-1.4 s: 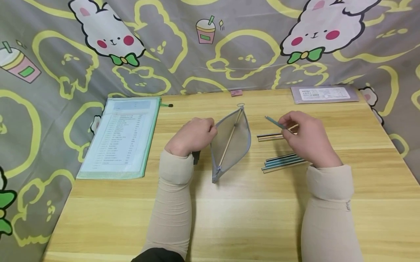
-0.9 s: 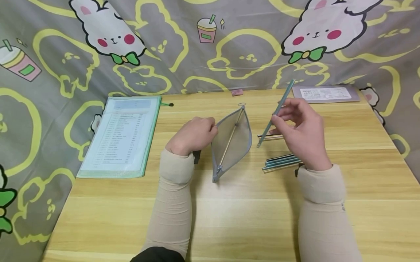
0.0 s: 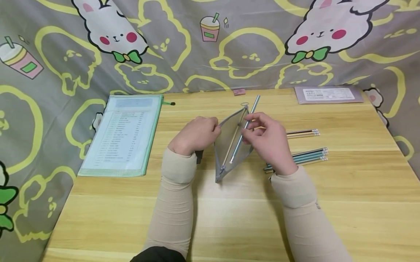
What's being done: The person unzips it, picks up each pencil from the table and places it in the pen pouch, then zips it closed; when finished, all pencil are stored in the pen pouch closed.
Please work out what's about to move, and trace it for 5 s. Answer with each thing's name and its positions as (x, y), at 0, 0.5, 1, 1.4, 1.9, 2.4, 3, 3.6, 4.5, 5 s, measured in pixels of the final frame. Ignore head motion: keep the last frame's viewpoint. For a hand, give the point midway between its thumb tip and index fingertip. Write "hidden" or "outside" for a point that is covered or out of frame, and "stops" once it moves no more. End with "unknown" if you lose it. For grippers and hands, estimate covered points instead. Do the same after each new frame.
teal pencil: (245, 129) (240, 135) (236, 137) (238, 137) (235, 140) stops
right hand: (244, 125) (239, 131) (237, 130) (239, 130) (236, 135) (234, 136) (234, 136) (235, 136) stops

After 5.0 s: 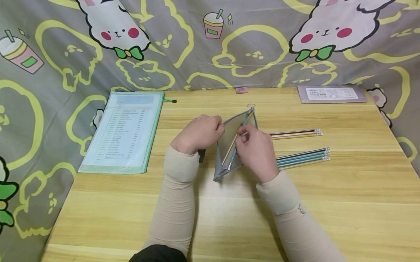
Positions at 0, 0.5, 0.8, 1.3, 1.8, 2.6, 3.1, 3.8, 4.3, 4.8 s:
right hand: (240, 137) (241, 134) (255, 126) (286, 130) (293, 143) (298, 143) (298, 142) (297, 147) (297, 148) (294, 150)

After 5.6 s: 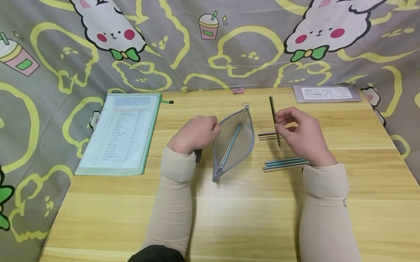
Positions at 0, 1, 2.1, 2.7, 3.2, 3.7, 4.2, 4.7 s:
black pencil: (275, 122) (246, 140) (238, 137) stops
right hand: (278, 121) (247, 131) (239, 130) (238, 131) (236, 134) stops

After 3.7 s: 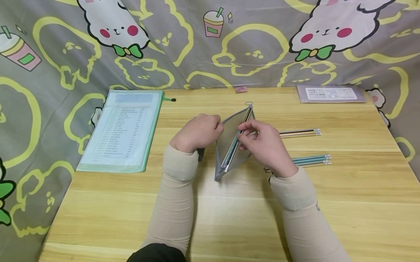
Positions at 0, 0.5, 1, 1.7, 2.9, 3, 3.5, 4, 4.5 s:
right hand: (239, 133) (238, 133) (238, 133) (237, 134) (235, 137) (235, 138) (235, 140) (240, 133) (287, 132)

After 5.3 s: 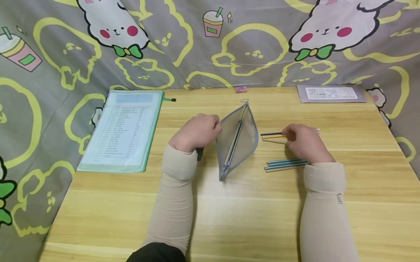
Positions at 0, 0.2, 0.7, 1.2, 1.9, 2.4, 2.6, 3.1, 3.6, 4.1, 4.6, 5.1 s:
yellow pencil: (288, 142) (289, 143) (288, 141) (273, 125) (247, 138) (241, 139) (239, 138) (236, 140) (236, 136) (229, 140) stops
right hand: (289, 139) (291, 142) (287, 140) (276, 120) (247, 129) (241, 131) (241, 129) (238, 133) (241, 131) (243, 131) (247, 128) (286, 126)

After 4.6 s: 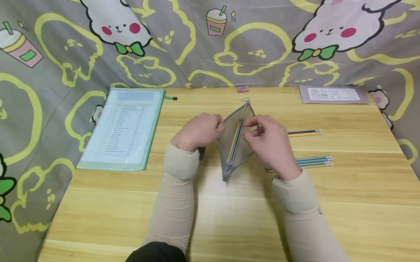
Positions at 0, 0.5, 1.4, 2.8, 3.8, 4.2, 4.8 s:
orange-yellow pencil: (294, 135) (294, 135) (293, 141) (263, 125) (244, 130) (245, 128) (242, 133)
right hand: (249, 128) (288, 127) (289, 135) (266, 117) (251, 121) (247, 124) (246, 129)

